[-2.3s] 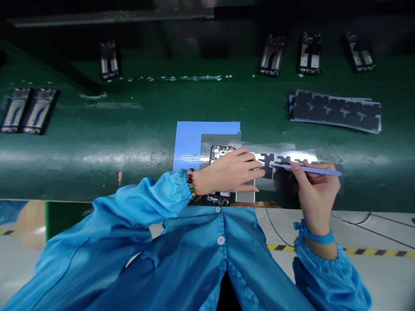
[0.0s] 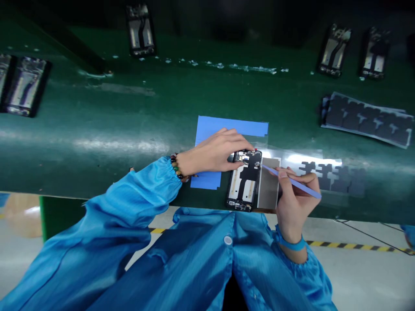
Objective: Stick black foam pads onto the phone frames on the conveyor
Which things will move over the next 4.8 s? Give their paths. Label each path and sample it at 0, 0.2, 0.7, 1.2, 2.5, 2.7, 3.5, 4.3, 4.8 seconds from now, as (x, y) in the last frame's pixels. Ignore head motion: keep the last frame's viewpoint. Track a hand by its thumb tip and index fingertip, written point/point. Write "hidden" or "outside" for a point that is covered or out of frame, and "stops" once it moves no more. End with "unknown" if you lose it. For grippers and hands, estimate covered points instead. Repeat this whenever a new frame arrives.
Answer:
blue tweezers: (293, 182) (289, 178) (291, 179) (289, 177) (360, 61) (411, 52) (317, 177) (292, 162) (288, 158)
black phone frame: (244, 181) (245, 180) (245, 181) (245, 180) (260, 102) (256, 30) (288, 38) stops
black phone frame: (335, 49) (335, 49) (335, 49) (335, 49) (361, 47) (387, 51) (248, 177) stops
black foam pad: (251, 167) (251, 167) (251, 167) (249, 166) (265, 89) (259, 20) (292, 32) stops
left hand: (243, 161)/(253, 152) (243, 162)/(253, 153) (242, 161)/(253, 152) (242, 162)/(252, 152) (230, 117)/(260, 110) (240, 54)/(252, 46) (257, 149)/(265, 140) (229, 149)/(234, 154) (245, 159)/(249, 153)
right hand: (280, 172)/(290, 183) (275, 169)/(287, 179) (278, 169)/(291, 182) (276, 167)/(288, 179) (348, 55)/(359, 61) (386, 31)/(390, 41) (305, 165)/(296, 154) (268, 157)/(284, 163) (269, 152)/(284, 158)

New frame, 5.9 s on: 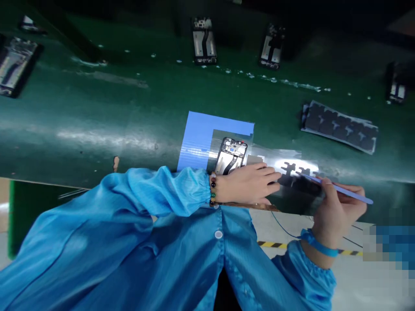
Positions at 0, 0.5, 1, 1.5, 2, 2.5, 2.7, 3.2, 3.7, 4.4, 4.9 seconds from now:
blue tweezers: (337, 188) (342, 184) (279, 171) (263, 167) (262, 167) (302, 170) (297, 169) (295, 168) (301, 175) (300, 168) (254, 205)
black phone frame: (230, 162) (230, 162) (229, 172) stops
black foam pad: (288, 175) (308, 171) (250, 162) (234, 158) (233, 158) (234, 158) hidden hidden hidden hidden (230, 157)
left hand: (270, 203)/(274, 186) (270, 185)/(272, 173) (225, 155)/(236, 144) (224, 154)/(236, 143) (225, 153)/(234, 149) (231, 159)/(241, 157) (251, 177)/(255, 163) (255, 176)/(258, 162) (251, 175)/(255, 162) (255, 172)/(259, 158) (215, 201)/(217, 199)
right hand: (322, 178)/(336, 189) (327, 174)/(339, 187) (270, 161)/(283, 172) (251, 157)/(263, 168) (250, 157)/(260, 167) (291, 161)/(299, 168) (284, 160)/(296, 169) (282, 160)/(294, 169) (288, 168)/(300, 175) (289, 162)/(302, 170) (240, 199)/(251, 208)

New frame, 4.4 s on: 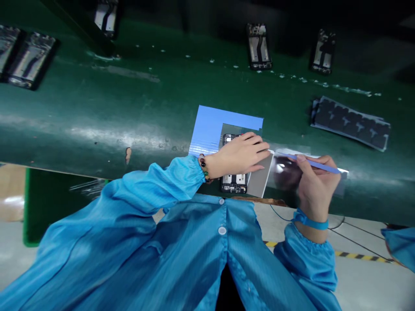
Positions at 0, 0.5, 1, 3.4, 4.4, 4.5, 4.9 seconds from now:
blue tweezers: (309, 162) (262, 198) (257, 197) (309, 123) (251, 174) stops
black phone frame: (235, 165) (235, 163) (235, 162) (258, 43) stops
black phone frame: (259, 47) (259, 47) (259, 47) (233, 142) (235, 170) stops
black foam pad: hidden (238, 151) (237, 152) outside stops
left hand: (263, 167)/(267, 153) (223, 194)/(224, 192) (223, 194)/(224, 192) (243, 126)/(248, 105) (236, 147)/(241, 142) (236, 150)/(240, 143) (238, 153)/(238, 144)
right hand: (298, 156)/(312, 165) (248, 192)/(259, 201) (246, 191)/(256, 200) (309, 117)/(297, 118) (238, 168)/(249, 174) (233, 172)/(243, 177) (235, 168)/(246, 174)

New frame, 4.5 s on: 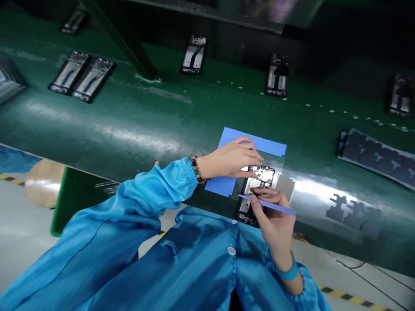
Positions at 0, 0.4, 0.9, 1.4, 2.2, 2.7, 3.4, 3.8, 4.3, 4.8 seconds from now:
blue tweezers: (268, 204) (269, 202) (296, 185) (296, 185) (337, 198) (339, 200) (357, 208) (281, 237) (275, 234) (381, 243)
black phone frame: (255, 195) (257, 196) (257, 197) (257, 197) (254, 196) (254, 196) (254, 196) (258, 195) (259, 198) (276, 207)
left hand: (256, 174)/(261, 166) (258, 176)/(258, 167) (257, 177)/(262, 168) (256, 181)/(258, 178) (286, 205)/(288, 189) (283, 200)/(286, 188) (282, 199)/(286, 188) (248, 209)/(247, 211) (239, 223)/(238, 222) (289, 232)/(286, 223)
right hand: (253, 197)/(263, 204) (256, 194)/(266, 201) (281, 177)/(292, 186) (283, 178)/(294, 185) (320, 187)/(332, 197) (322, 189)/(332, 197) (336, 194)/(348, 206) (266, 226)/(276, 237) (264, 225)/(274, 234) (358, 222)/(368, 233)

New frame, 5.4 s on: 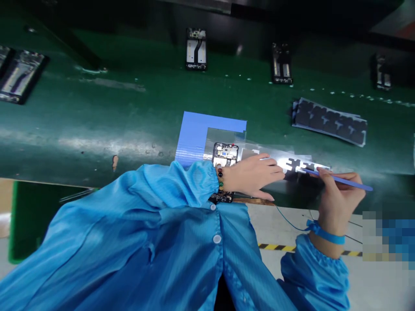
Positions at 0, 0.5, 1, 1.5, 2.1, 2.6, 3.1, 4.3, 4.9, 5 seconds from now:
blue tweezers: (338, 180) (320, 179) (260, 173) (256, 174) (255, 174) (287, 171) (295, 173) (306, 171) (244, 166) (234, 173)
black phone frame: (224, 168) (224, 168) (210, 167) (212, 168) (216, 168) (220, 170) (212, 82) (193, 40) stops
black phone frame: (196, 49) (196, 49) (196, 49) (196, 49) (196, 49) (196, 49) (196, 49) hidden (222, 168) (221, 166)
black foam pad: (292, 170) (280, 166) (228, 160) (226, 159) (226, 159) (228, 157) (215, 81) (195, 32) stops
left hand: (275, 198)/(278, 178) (249, 169)/(252, 157) (222, 157)/(230, 147) (221, 156)/(229, 148) (221, 157)/(229, 150) (219, 201)/(233, 179) (193, 94)/(208, 91) unknown
right hand: (315, 168)/(331, 177) (306, 169)/(318, 180) (247, 161)/(259, 174) (244, 161)/(254, 175) (244, 163)/(252, 175) (278, 158)/(286, 169) (287, 160)/(290, 171) (303, 159)/(300, 166) (231, 162)/(241, 166) (221, 170)/(232, 174)

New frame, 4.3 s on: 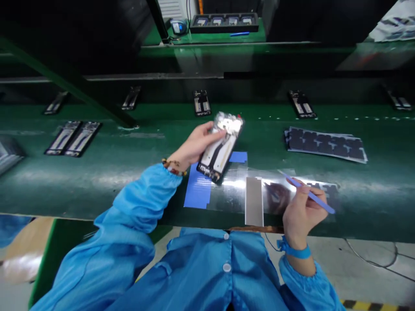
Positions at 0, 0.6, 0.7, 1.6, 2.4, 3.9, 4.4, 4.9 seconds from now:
blue tweezers: (309, 194) (249, 193) (241, 201) (262, 173) (275, 174) (252, 231) (250, 230) (311, 198)
right hand: (303, 183)/(304, 189) (237, 190)/(246, 193) (229, 198)/(239, 202) (247, 172)/(262, 176) (260, 171)/(274, 176) (239, 223)/(252, 234) (236, 224)/(248, 233) (307, 194)/(307, 196)

